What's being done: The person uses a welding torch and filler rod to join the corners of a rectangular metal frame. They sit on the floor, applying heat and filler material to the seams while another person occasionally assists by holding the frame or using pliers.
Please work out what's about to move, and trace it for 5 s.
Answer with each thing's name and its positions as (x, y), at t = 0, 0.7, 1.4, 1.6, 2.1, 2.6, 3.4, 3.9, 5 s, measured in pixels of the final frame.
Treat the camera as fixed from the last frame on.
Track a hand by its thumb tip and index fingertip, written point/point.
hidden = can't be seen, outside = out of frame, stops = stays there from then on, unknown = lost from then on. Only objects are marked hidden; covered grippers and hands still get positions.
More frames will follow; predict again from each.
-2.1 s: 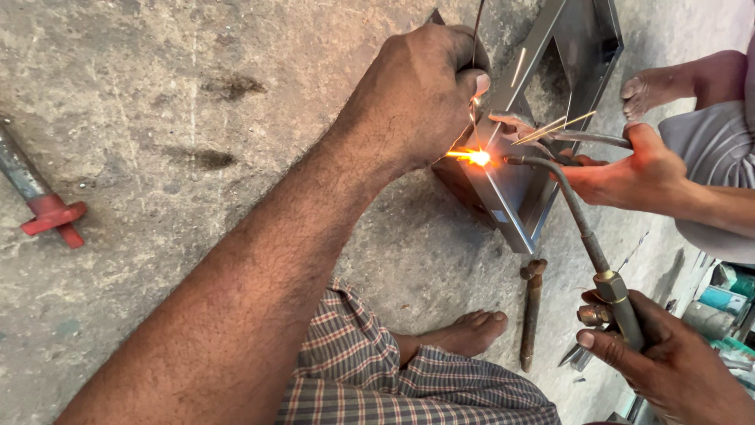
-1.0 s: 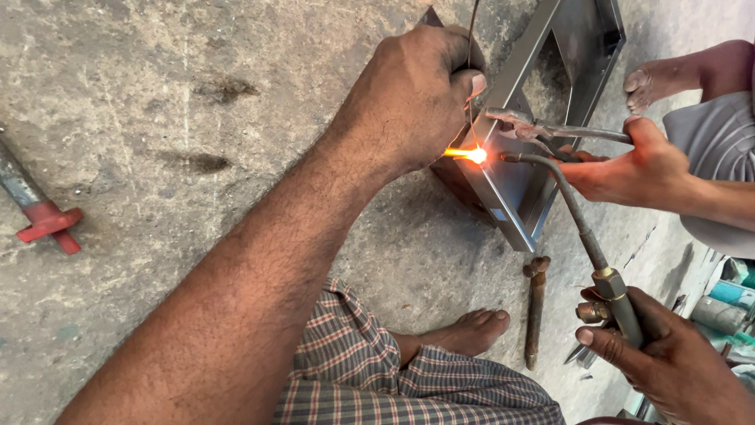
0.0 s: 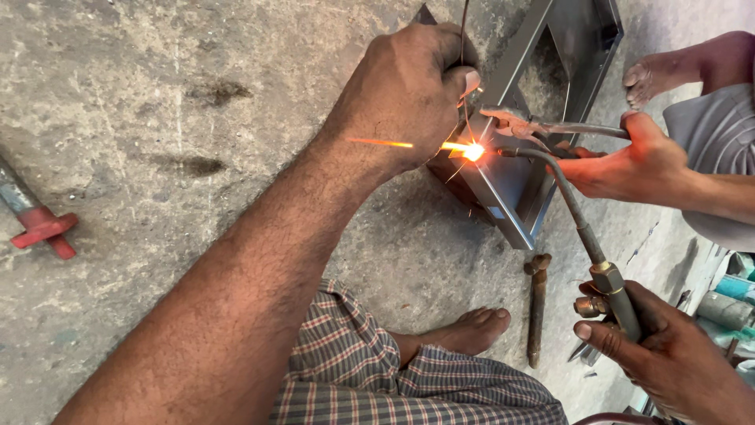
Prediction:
gas welding torch: (599, 262) (598, 261) (603, 264) (613, 266) (621, 250) (613, 256) (631, 243) (550, 235) (415, 173)
thin filler rod: (462, 65) (460, 64) (460, 65) (455, 76) (399, 146) (412, 156) (401, 149) hidden hidden
rusty hammer with wooden handle: (537, 306) (537, 306) (537, 306) (537, 306) (537, 306) (537, 306) (537, 306) (537, 306) (606, 206)
left hand: (473, 72)/(470, 71) (470, 71)/(468, 73) (472, 66)/(469, 71) (463, 55)/(455, 63) (395, 144)/(401, 136) (408, 152)/(415, 146) (399, 150)/(404, 139) (565, 262)/(534, 241) (463, 183)/(448, 205)
right hand: (582, 325)/(589, 299) (580, 325)/(584, 295) (584, 329)/(589, 296) (595, 332)/(599, 299) (593, 319)/(621, 305) (590, 323)/(611, 309) (601, 311)/(618, 299) (524, 310)/(566, 249) (602, 244)/(623, 213)

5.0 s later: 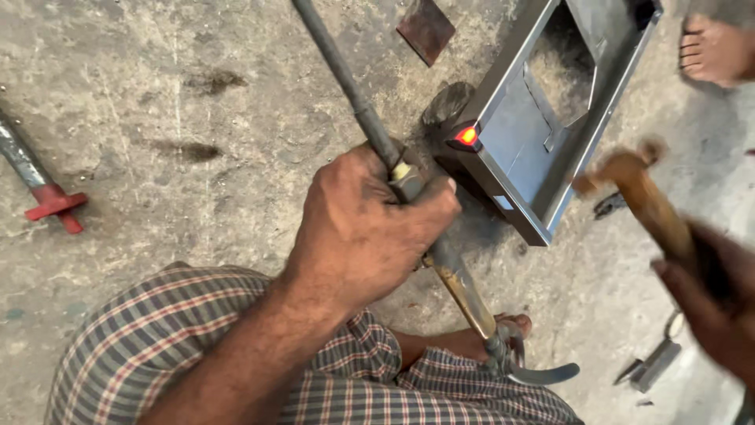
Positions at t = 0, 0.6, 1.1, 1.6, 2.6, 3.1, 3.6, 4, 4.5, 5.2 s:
gas welding torch: (399, 169) (393, 158) (391, 155) (391, 150) (378, 144) (382, 144) (415, 143) (468, 169) (738, 301) (698, 314)
rusty hammer with wooden handle: (658, 216) (536, 78) (519, 126) (536, 154) (590, 195) (574, 309) (527, 294) stops
rectangular sheet-metal frame: (552, 100) (552, 100) (559, 102) (566, 115) (582, 103) (582, 103) (582, 103) (582, 103) (582, 103) (582, 73)
left hand: (447, 179)/(434, 202) (433, 173)/(413, 210) (434, 168)/(417, 200) (434, 160)/(413, 192) (422, 149)/(410, 185) (434, 154)/(419, 167) (455, 160)/(435, 176) (504, 204)/(465, 192) (500, 144)/(457, 148) (541, 42)/(519, 29)
right hand: (654, 260)/(683, 225) (561, 126)/(531, 79) (580, 164)/(531, 121) (601, 184)/(553, 152) (645, 240)/(615, 197) (587, 339)/(597, 317) (465, 311)/(468, 236) (454, 254)/(452, 222) (650, 351)/(668, 319) (614, 350)/(639, 337)

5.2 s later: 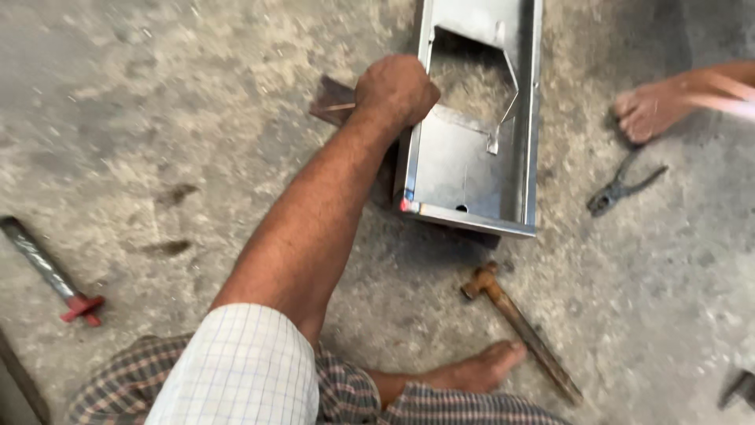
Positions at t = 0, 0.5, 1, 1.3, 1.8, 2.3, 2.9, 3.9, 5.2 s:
gas welding torch: (703, 300) (675, 317) (653, 285) (641, 286) (627, 286) (602, 287) (600, 283) (599, 281) (583, 285)
thin filler rod: (340, 107) (342, 165) (346, 237) (356, 233) (369, 229) stops
rectangular sheet-metal frame: (474, 100) (467, 120) stops
left hand: (429, 88)/(412, 82) (247, 133)/(297, 144) (341, 232)/(353, 221) (345, 232)/(355, 224) (359, 228)/(369, 221) stops
right hand: (662, 356)/(691, 335) (634, 365)/(647, 322) (644, 377)/(668, 343) (629, 371)/(665, 358) (616, 372)/(653, 355) (582, 362)/(625, 352) (581, 357)/(633, 359) (578, 354)/(625, 349) (563, 354)/(598, 344)

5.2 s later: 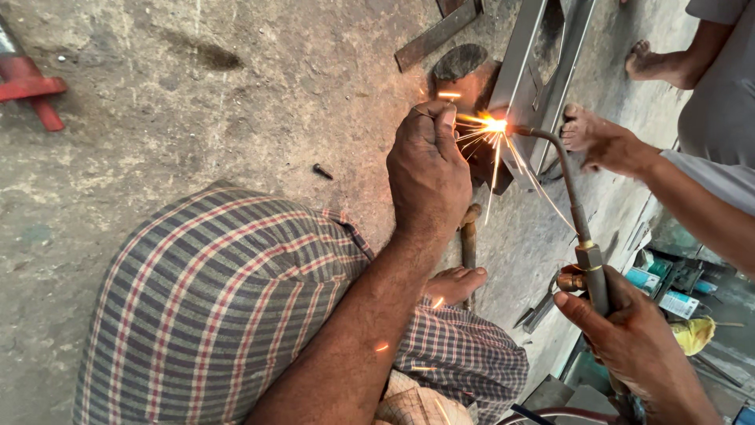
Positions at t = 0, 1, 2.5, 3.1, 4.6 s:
gas welding torch: (585, 243) (580, 240) (578, 239) (576, 239) (570, 237)

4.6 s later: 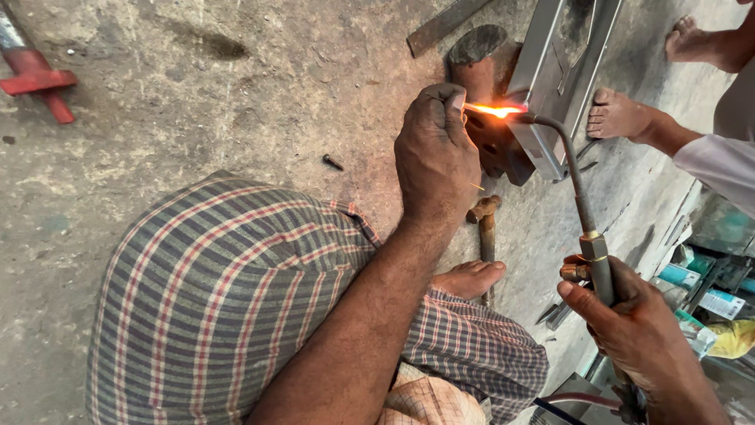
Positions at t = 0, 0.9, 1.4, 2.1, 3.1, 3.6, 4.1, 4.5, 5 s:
gas welding torch: (590, 234) (589, 233) (588, 232) (588, 230) (593, 236) (586, 234) (581, 232) (577, 233) (602, 253)
thin filler rod: (465, 106) (466, 103) (468, 103) (471, 100) (477, 100) (478, 101) (477, 99) (477, 94) (518, 79)
left hand: (459, 96)/(458, 94) (460, 96)/(459, 93) (462, 96)/(462, 92) (464, 96)/(464, 90) (470, 92)/(468, 90) (471, 94)/(472, 93) (470, 93)/(470, 91) (469, 86)/(468, 79) (507, 81)/(507, 62)
right hand: (560, 281)/(570, 280) (558, 279)/(567, 277) (557, 278)/(564, 274) (554, 278)/(565, 274) (560, 289)/(573, 278) (554, 286)/(570, 278) (550, 282)/(566, 275) (549, 283)/(564, 276) (579, 305)/(585, 287)

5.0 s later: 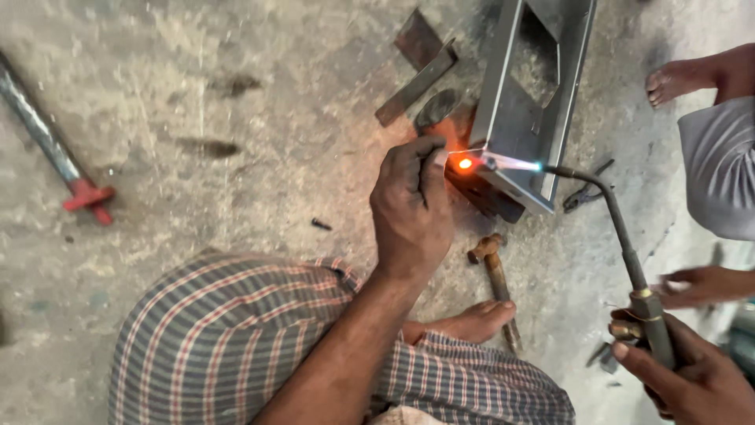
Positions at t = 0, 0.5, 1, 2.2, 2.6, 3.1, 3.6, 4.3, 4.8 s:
gas welding torch: (641, 292) (541, 275) (528, 258) (512, 254) (521, 254) (507, 271) (490, 288) (465, 304) (486, 301)
thin filler rod: (448, 153) (506, 119) (519, 79) outside (471, 10) (454, 46) (468, 5) outside outside
left hand: (438, 157)/(437, 142) (502, 122)/(519, 104) (514, 79)/(526, 67) outside (470, 20)/(482, 4) (449, 46)/(466, 32) (466, 3)/outside outside outside
right hand: (623, 354)/(632, 332) (536, 321)/(534, 299) (527, 301)/(520, 277) (511, 300)/(507, 285) (514, 296)/(509, 280) (503, 309)/(503, 291) (489, 323)/(491, 295) (479, 334)/(475, 304) (485, 341)/(481, 316)

